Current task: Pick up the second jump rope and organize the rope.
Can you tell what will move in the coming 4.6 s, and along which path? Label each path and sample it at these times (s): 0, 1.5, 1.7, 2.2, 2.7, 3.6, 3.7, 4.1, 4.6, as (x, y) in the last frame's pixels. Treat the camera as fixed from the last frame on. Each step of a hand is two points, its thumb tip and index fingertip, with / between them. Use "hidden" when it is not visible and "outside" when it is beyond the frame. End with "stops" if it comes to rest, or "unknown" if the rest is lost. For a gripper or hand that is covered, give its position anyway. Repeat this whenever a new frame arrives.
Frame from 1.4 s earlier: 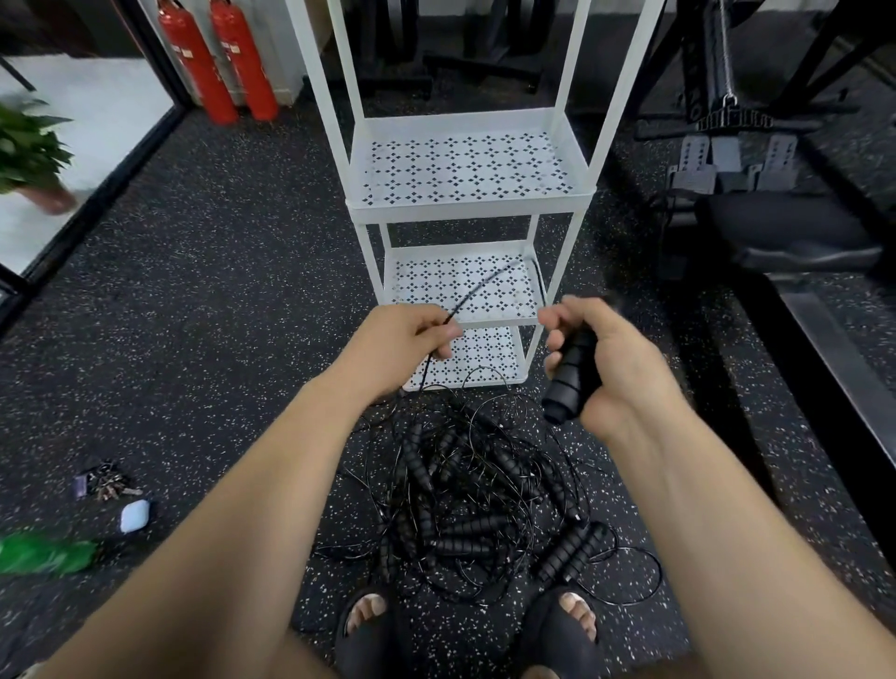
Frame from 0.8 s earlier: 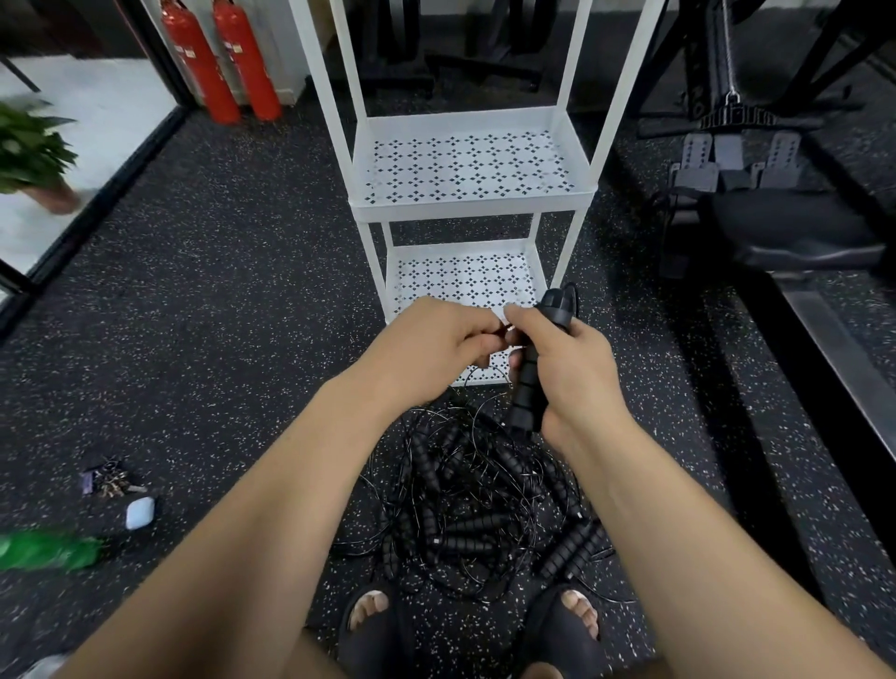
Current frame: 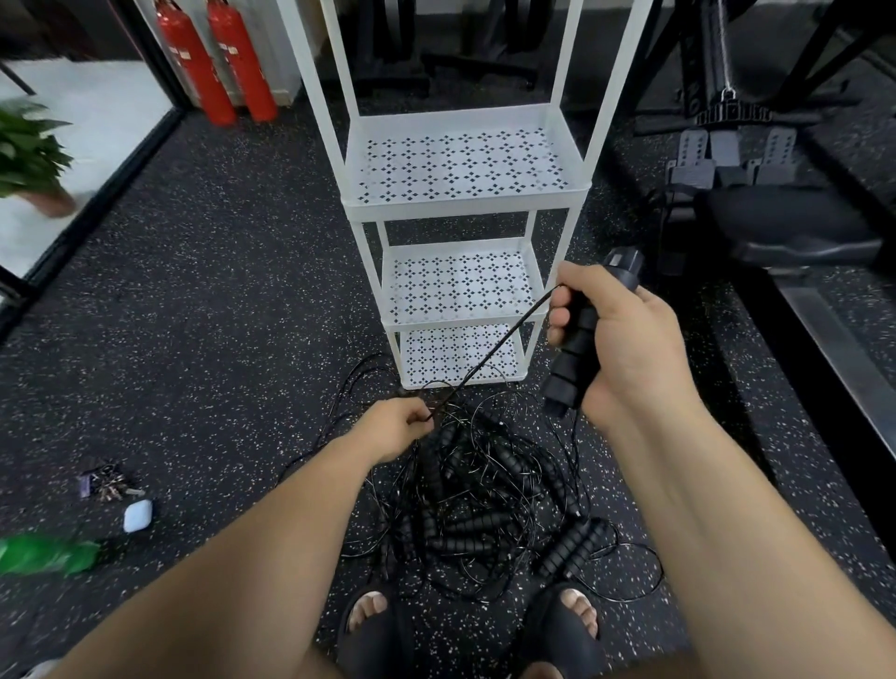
black jump rope with foam handles: (582, 336) (523, 374) (528, 368) (554, 358) (547, 359) (538, 357) (555, 349) (607, 314) (546, 347)
left hand: (432, 425)/(427, 430) (475, 358)/(477, 368) (485, 371)/(487, 371) (449, 426)/(443, 435) (444, 386)/(438, 397) (476, 355)/(472, 361) (463, 362)/(462, 364) (454, 365)/(446, 375) (493, 316)/(500, 326)
right hand: (554, 274)/(567, 278) (491, 337)/(495, 341) (496, 328)/(501, 330) (524, 298)/(534, 300) (521, 304)/(524, 308) (507, 307)/(511, 308) (525, 286)/(534, 288) (583, 249)/(595, 256) (511, 287)/(523, 292)

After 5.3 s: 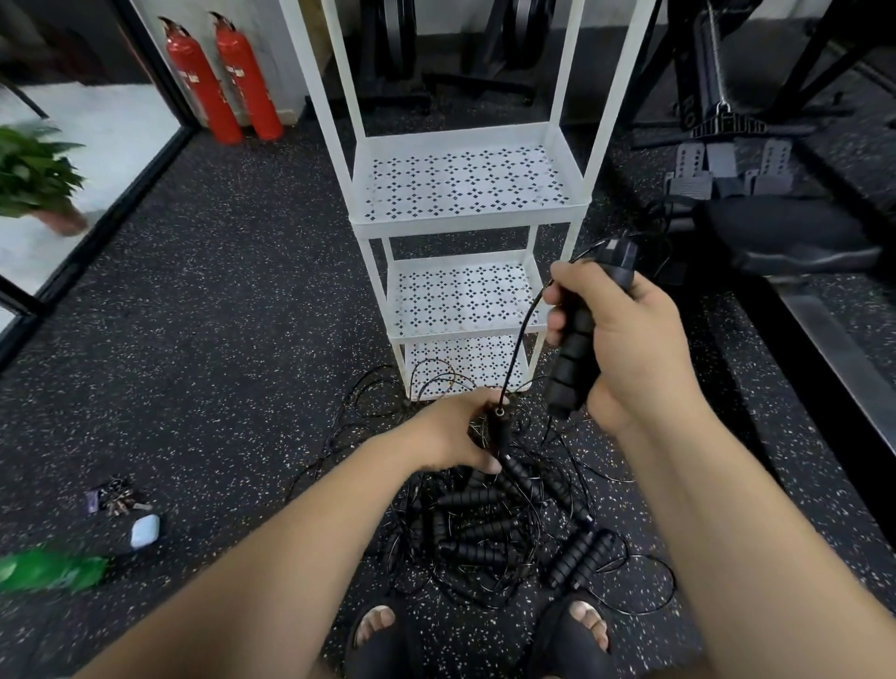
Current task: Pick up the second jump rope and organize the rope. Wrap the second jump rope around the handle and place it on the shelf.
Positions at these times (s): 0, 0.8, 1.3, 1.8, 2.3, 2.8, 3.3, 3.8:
black jump rope with foam handles: (580, 336) (528, 368) (497, 364) (485, 347) (471, 327) (472, 316) (473, 364) (496, 343)
left hand: (500, 475)/(506, 407) (485, 327)/(492, 337) (465, 308)/(476, 328) (463, 283)/(478, 294) (445, 276)/(457, 272) (435, 263)/(455, 266) (424, 251)/(451, 236) (445, 240)/(417, 296)
right hand: (553, 274)/(568, 279) (548, 287)/(517, 314) (498, 304)/(480, 302) (477, 307)/(500, 248) (446, 331)/(463, 288) (430, 332)/(442, 274) (452, 414)/(436, 346) (507, 420)/(506, 385)

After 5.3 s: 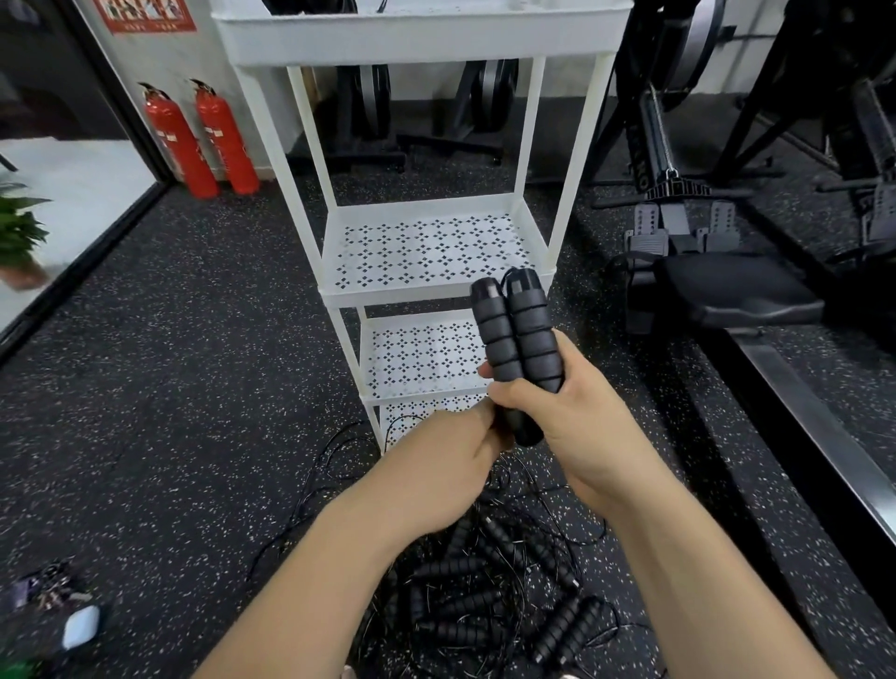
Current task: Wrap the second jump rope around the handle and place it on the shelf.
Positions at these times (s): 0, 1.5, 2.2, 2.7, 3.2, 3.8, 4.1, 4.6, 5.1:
black jump rope with foam handles: (518, 353) (523, 365) (439, 468) (464, 427) (523, 358) (453, 487) (452, 486) (493, 367) (495, 402)
left hand: (498, 429)/(504, 436) (519, 440)/(505, 470) (437, 397)/(395, 387) (419, 403)/(444, 422) (494, 415)/(497, 448) (472, 416)/(455, 425) (470, 410)/(453, 430) (474, 412)/(475, 442) (484, 415)/(472, 439)
right hand: (491, 388)/(498, 350) (493, 381)/(507, 360) (437, 532)/(441, 475) (471, 494)/(488, 423) (511, 405)/(548, 362) (482, 542)/(476, 488) (482, 547)/(478, 474) (491, 420)/(525, 375) (498, 448)/(520, 398)

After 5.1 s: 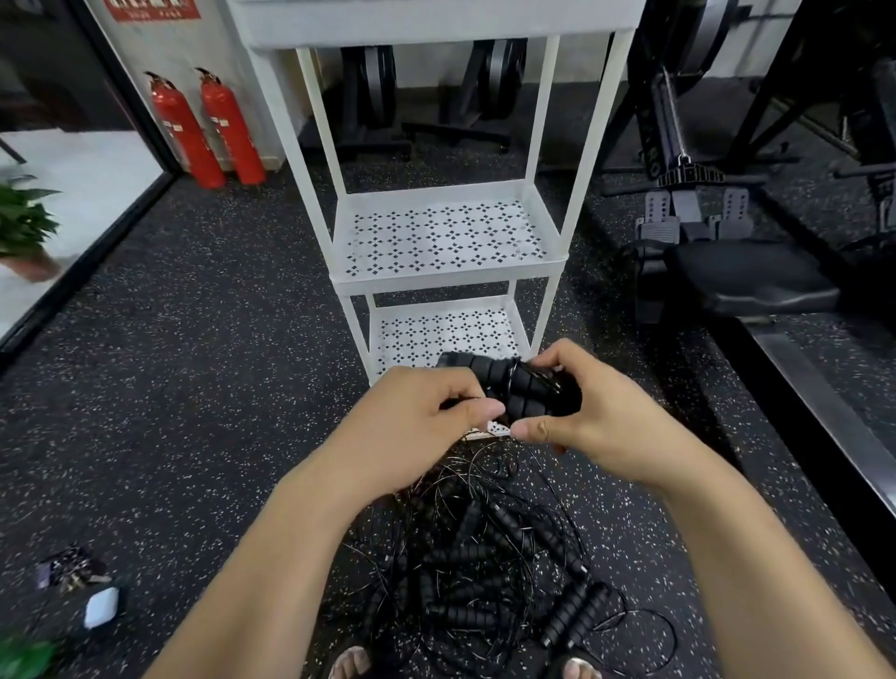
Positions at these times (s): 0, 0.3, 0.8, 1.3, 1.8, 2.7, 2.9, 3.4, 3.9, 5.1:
black jump rope with foam handles: (510, 388) (477, 458) (479, 406) (522, 342) (488, 444) (499, 343) (521, 339) (491, 440) (493, 392) (484, 431)
left hand: (499, 400)/(487, 423) (491, 423)/(460, 413) (446, 389)/(461, 417) (498, 395)/(503, 416) (484, 424)/(458, 411) (472, 371)/(470, 418) (486, 388)/(500, 402) (475, 414)/(454, 416) (431, 387)/(442, 396) (451, 379)/(445, 397)
right hand: (513, 433)/(534, 383) (498, 496)/(494, 440) (511, 455)/(508, 391) (526, 375)/(554, 324) (510, 468)/(504, 416) (525, 378)/(537, 328) (529, 366)/(555, 320) (514, 462)/(511, 414) (532, 415)/(514, 365) (510, 453)/(516, 410)

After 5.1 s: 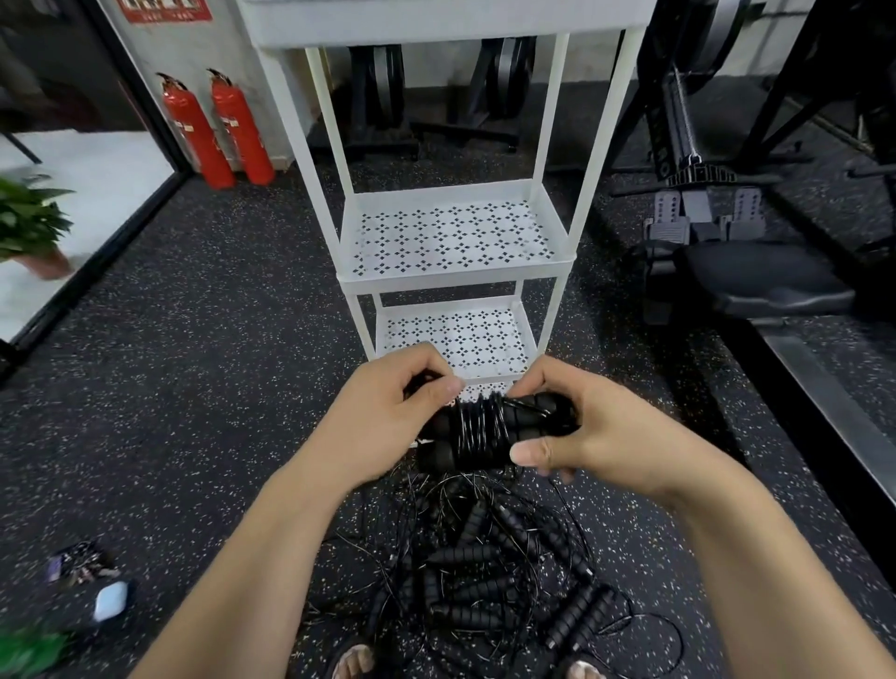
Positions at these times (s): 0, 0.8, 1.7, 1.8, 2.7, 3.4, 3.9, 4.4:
black jump rope with foam handles: (490, 431) (491, 474) (501, 498) (513, 494) (541, 512) (543, 515) (545, 512) (529, 476)
left hand: (457, 379)/(451, 397) (485, 398)/(474, 408) (457, 408)/(469, 403) (446, 401)/(458, 402) (408, 365)/(395, 342) (413, 359)/(436, 321) (464, 443)/(539, 431) (473, 424)/(500, 428)
right hand: (516, 454)/(522, 411) (451, 435)/(463, 446) (458, 481)/(451, 469) (470, 476)/(458, 459) (500, 498)/(490, 469) (497, 500)/(479, 483) (501, 492)/(499, 489) (503, 459)/(502, 445)

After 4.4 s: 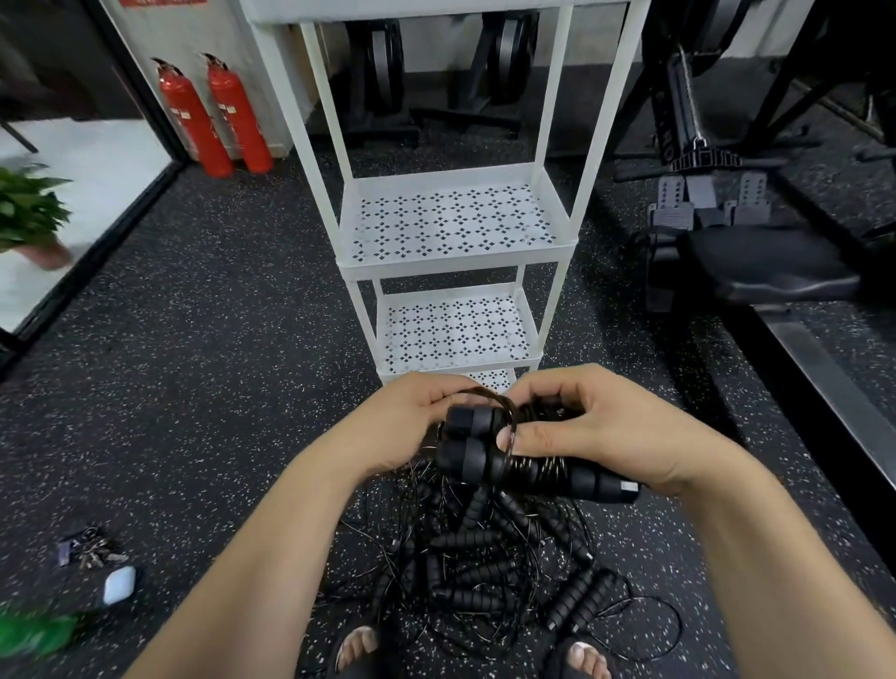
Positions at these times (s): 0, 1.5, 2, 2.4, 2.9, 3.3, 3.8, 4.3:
black jump rope with foam handles: (529, 458) (589, 319) (574, 348) (523, 392) (507, 399) (496, 410) (490, 413) (496, 420)
left hand: (474, 408)/(500, 412) (495, 362)/(506, 405) (494, 380)/(478, 425) (440, 350)/(475, 340) (452, 344)/(464, 356) (456, 352)/(460, 368) (428, 376)/(432, 392) (434, 377)/(438, 398)
right hand: (503, 441)/(503, 427) (574, 333)/(581, 307) (548, 368)/(578, 307) (511, 432)/(504, 353) (506, 445)/(484, 363) (496, 459)/(469, 371) (492, 465)/(470, 381) (501, 473)/(476, 386)

